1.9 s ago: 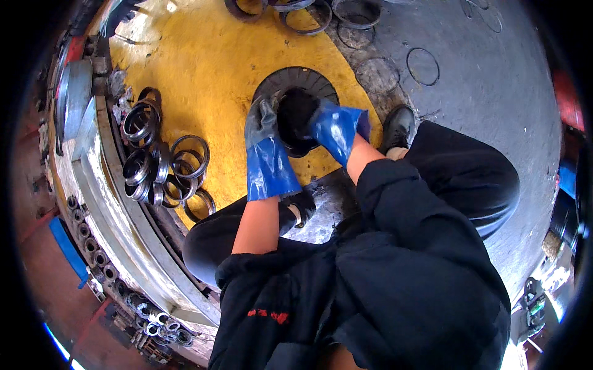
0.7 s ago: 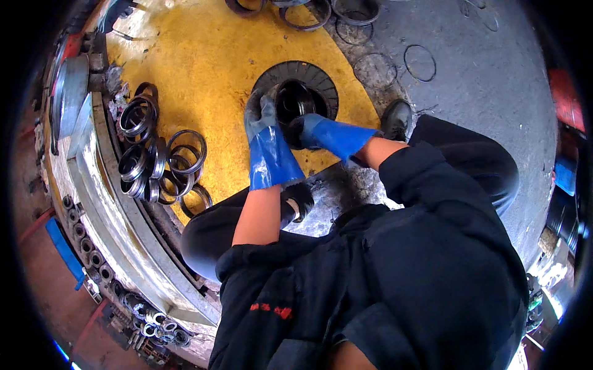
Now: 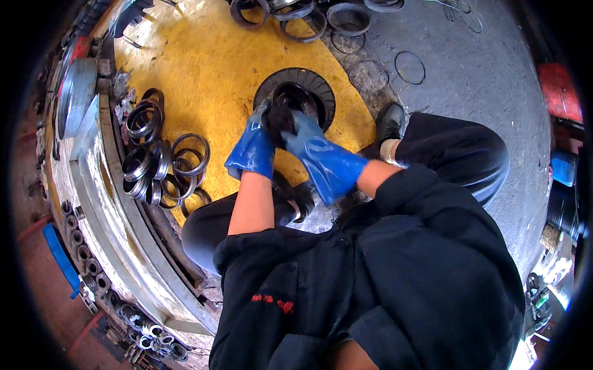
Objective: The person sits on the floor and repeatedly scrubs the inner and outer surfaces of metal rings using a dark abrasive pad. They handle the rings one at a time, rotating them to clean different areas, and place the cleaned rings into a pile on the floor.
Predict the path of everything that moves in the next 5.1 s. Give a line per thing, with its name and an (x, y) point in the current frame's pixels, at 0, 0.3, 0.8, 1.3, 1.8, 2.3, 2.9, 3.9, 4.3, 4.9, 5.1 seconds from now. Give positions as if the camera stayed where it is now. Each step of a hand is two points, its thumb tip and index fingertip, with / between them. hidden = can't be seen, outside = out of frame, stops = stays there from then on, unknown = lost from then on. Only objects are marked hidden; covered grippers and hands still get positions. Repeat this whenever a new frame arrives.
dark abrasive scrubbing pad: (279, 120) (316, 133) (256, 100) (311, 98) (283, 148) (328, 72) (331, 103) (291, 73) (280, 113) (294, 84) (289, 67)
metal ring: (295, 113) (296, 112) (280, 129) (287, 115) (284, 117) (302, 100) (299, 106) (299, 103) (305, 120) (304, 105) (311, 104)
left hand: (271, 107)/(276, 99) (266, 100)/(278, 93) (247, 115)/(247, 107) (253, 108)/(267, 101) (257, 107)/(270, 106) (288, 111)/(284, 102) (277, 84)/(288, 83) (322, 118)/(319, 113) (303, 109)/(310, 99) (331, 120)/(327, 115) (333, 119)/(331, 115)
right hand: (280, 130)/(281, 112) (328, 133)/(318, 123) (273, 98)/(265, 86) (318, 114)/(320, 112) (279, 148)/(276, 144) (330, 81)/(329, 75) (332, 100)/(332, 91) (287, 78)/(293, 73) (293, 129)/(286, 94) (294, 87)/(292, 88) (291, 76)/(289, 74)

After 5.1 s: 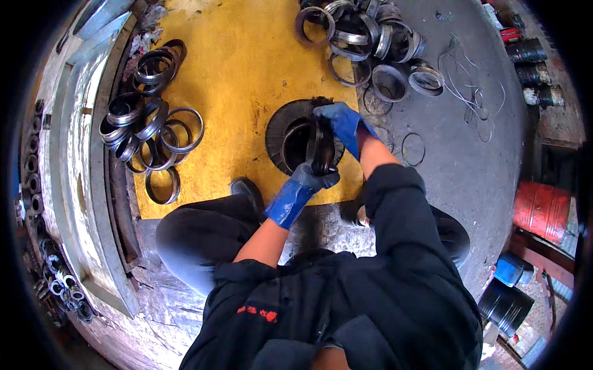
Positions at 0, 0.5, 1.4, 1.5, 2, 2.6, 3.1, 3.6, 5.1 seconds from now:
dark abrasive scrubbing pad: (321, 104) (306, 130) (306, 131) (318, 107) (300, 145) (313, 107) (299, 140) (320, 103) (312, 107)
metal ring: (322, 146) (314, 161) (312, 161) (323, 153) (304, 160) (313, 149) (307, 160) (316, 148) (310, 152)
left hand: (334, 169)/(334, 164) (330, 176)/(329, 165) (326, 172)/(328, 167) (336, 184)/(333, 176) (316, 161)/(319, 152) (328, 183)/(324, 176) (322, 180)/(323, 176) (323, 180)/(322, 173) (322, 182)/(318, 176)
right hand: (319, 113)/(316, 109) (305, 140)/(318, 116) (306, 142)/(316, 117) (312, 119)/(313, 114) (303, 157)/(315, 129) (309, 116)/(309, 116) (300, 152)/(312, 123) (313, 112)/(315, 104) (311, 122)/(311, 117)

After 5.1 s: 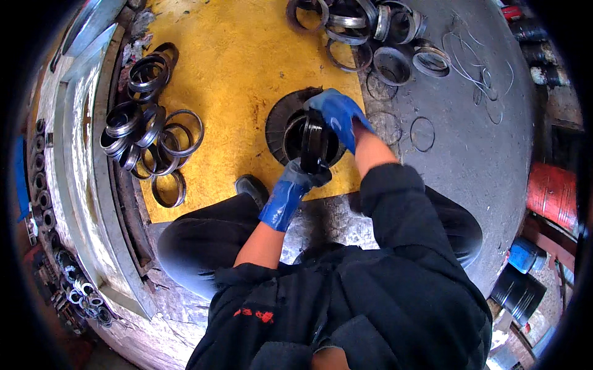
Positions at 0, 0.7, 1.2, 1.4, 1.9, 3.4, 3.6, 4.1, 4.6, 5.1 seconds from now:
dark abrasive scrubbing pad: (310, 95) (293, 127) (341, 101) (268, 143) (330, 117) (333, 142) (324, 147) (346, 123) (383, 80) (390, 78)
metal ring: (314, 142) (295, 149) (302, 135) (281, 136) (287, 136) (161, 89) (131, 111) stops
left hand: (327, 173)/(323, 167) (310, 162)/(311, 156) (291, 146)/(298, 142) (265, 138)/(268, 127) (265, 142)/(271, 131) (136, 114)/(145, 112) (74, 158)/(80, 152) (287, 117)/(288, 113) (309, 143)/(308, 136) (300, 144)/(299, 134)
right hand: (310, 111)/(310, 106) (295, 139)/(306, 116) (330, 105)/(336, 103) (270, 151)/(276, 124) (327, 120)/(338, 120) (337, 133)/(339, 130) (328, 139)/(330, 135) (355, 115)/(354, 107) (387, 80)/(386, 77) (392, 69)/(393, 66)

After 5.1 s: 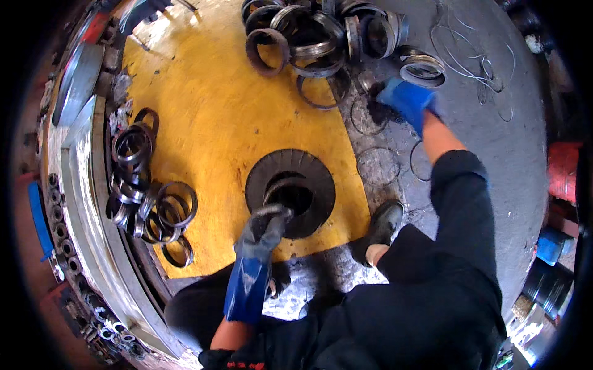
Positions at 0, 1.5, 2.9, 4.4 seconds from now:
dark abrasive scrubbing pad: (380, 108) (246, 196) (295, 195) (288, 225)
metal ring: (370, 87) (277, 206) (292, 207) (291, 206)
left hand: (278, 219)/(277, 207) (267, 203)/(268, 194) (263, 195)/(268, 190) (260, 189)/(260, 179)
right hand: (380, 98)/(382, 92) (253, 201)/(254, 181) (300, 200)/(297, 192) (301, 229)/(291, 221)

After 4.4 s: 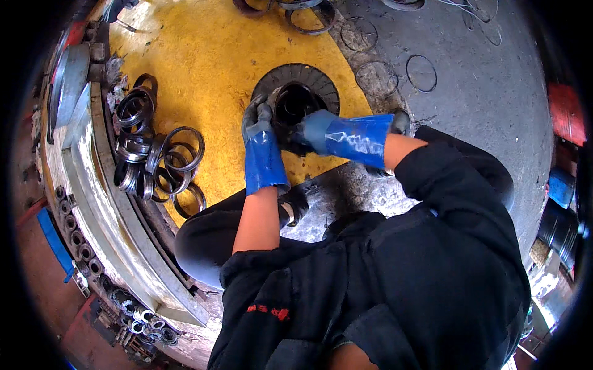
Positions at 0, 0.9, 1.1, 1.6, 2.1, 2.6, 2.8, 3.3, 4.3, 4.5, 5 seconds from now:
dark abrasive scrubbing pad: (296, 141) (304, 91) (292, 123) (328, 110) (323, 103) (347, 95) (301, 101) (285, 73) (296, 81) (285, 69) (289, 92)
metal ring: (296, 115) (303, 114) (298, 115) (298, 115) (289, 114) (292, 104) (305, 118) (297, 111) (313, 109) (306, 112) (313, 127)
left hand: (263, 104)/(262, 97) (263, 103)/(264, 97) (266, 103)/(267, 96) (283, 106)/(279, 101) (276, 119)/(272, 109) (297, 94)/(304, 92) (301, 113)/(307, 105) (320, 127)/(316, 117) (338, 136)/(332, 125) (328, 135)/(323, 122) (329, 138)/(330, 129)
right hand: (310, 142)/(299, 136) (290, 102)/(283, 95) (285, 114)/(281, 106) (327, 103)/(321, 94) (327, 86)/(324, 81) (354, 89)/(345, 70) (295, 113)/(293, 83) (281, 76)/(290, 74) (296, 76)/(289, 79) (284, 82)/(284, 79) (285, 101)/(288, 81)

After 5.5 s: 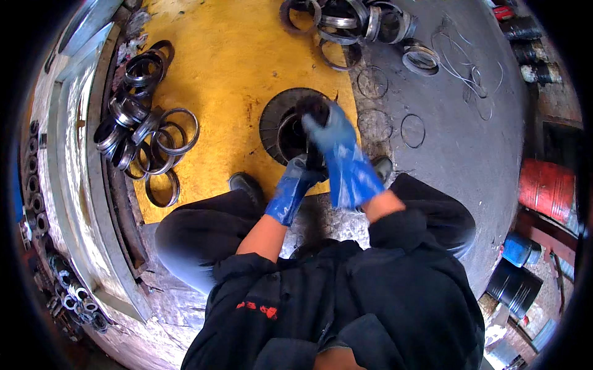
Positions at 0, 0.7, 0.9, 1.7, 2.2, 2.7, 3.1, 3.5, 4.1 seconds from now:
dark abrasive scrubbing pad: (312, 110) (317, 92) (307, 129) (323, 92) (308, 119) (324, 93) (301, 133) (297, 101) (314, 96)
metal ring: (315, 150) (316, 139) (306, 154) (318, 140) (308, 155) (315, 141) (298, 154) (298, 147) (295, 132)
left hand: (328, 168)/(326, 162) (327, 175)/(323, 164) (315, 153)/(317, 141) (325, 172)/(323, 161) (319, 169)/(318, 166) (321, 172)/(318, 158) (302, 156)/(305, 150) (302, 158)/(303, 151) (280, 126)/(282, 120)
right hand: (311, 118)/(322, 104) (313, 101)/(309, 101) (302, 140)/(317, 114) (315, 100)/(312, 96) (305, 126)/(312, 107) (314, 107)/(314, 101) (295, 143)/(309, 115) (293, 108)/(304, 97) (310, 101)/(316, 97)

